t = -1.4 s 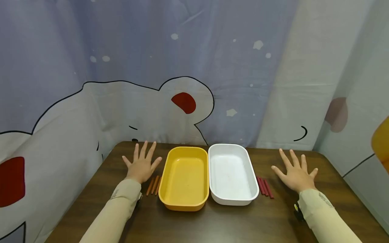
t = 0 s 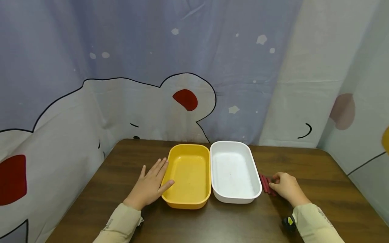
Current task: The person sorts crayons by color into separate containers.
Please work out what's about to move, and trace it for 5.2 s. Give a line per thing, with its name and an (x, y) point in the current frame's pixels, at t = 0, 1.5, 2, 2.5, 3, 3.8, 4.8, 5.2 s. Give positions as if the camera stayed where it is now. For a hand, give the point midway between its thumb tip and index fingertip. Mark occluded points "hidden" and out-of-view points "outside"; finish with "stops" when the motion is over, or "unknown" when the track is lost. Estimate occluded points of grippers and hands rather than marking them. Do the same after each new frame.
red crayon: (271, 186) (272, 179) (269, 172) (255, 168) (239, 169) (219, 175) (216, 182) (216, 182)
right hand: (268, 180) (269, 176) (265, 168) (251, 163) (235, 163) (216, 170) (214, 177) (215, 174)

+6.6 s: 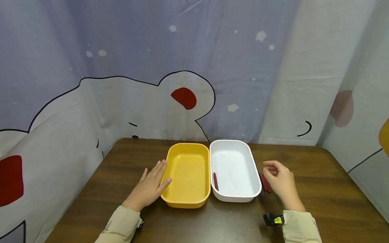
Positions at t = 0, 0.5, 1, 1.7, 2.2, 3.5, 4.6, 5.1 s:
red crayon: (267, 184) (267, 184) (266, 183) (266, 181) (268, 178) (253, 170) (229, 173) (226, 179)
right hand: (261, 166) (265, 174) (264, 177) (266, 179) (266, 176) (249, 165) (227, 169) (223, 175)

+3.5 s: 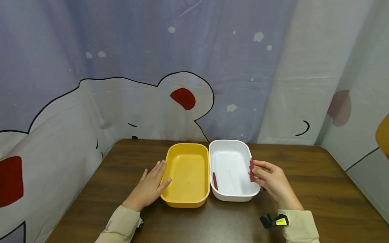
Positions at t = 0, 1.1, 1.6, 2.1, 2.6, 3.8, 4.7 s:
red crayon: (252, 169) (229, 172) (225, 178) (225, 182) stops
right hand: (248, 164) (226, 169) (222, 175) (223, 177) (223, 178) (235, 165) (260, 163)

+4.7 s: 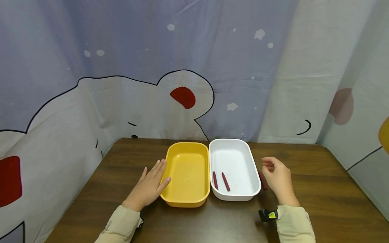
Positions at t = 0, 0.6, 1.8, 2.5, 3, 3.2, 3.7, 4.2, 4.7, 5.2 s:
red crayon: (263, 181) (263, 181) (262, 177) (264, 174) (263, 168) (263, 168) (253, 169) (244, 171) (238, 174) (236, 177)
right hand: (260, 163) (260, 172) (259, 176) (261, 172) (261, 167) (259, 166) (250, 165) (241, 168) (235, 171) (233, 174)

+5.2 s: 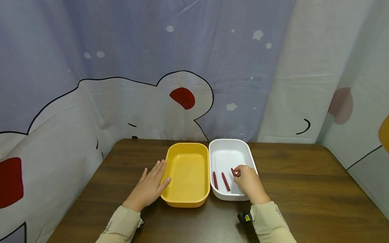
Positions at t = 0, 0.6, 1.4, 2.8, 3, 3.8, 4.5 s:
right hand: (233, 174) (233, 178) (233, 175) (243, 165) stops

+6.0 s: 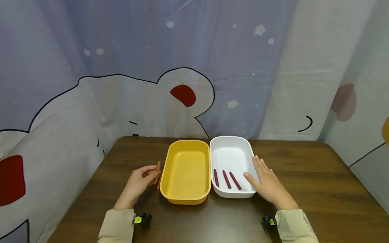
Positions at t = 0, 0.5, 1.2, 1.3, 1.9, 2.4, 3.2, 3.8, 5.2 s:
orange crayon: (158, 171) (168, 169) (192, 170) (193, 171) (200, 178) (203, 182) stops
left hand: (156, 169) (167, 166) (191, 168) (192, 169) (198, 177) (199, 181) (201, 174) (179, 157) (156, 171)

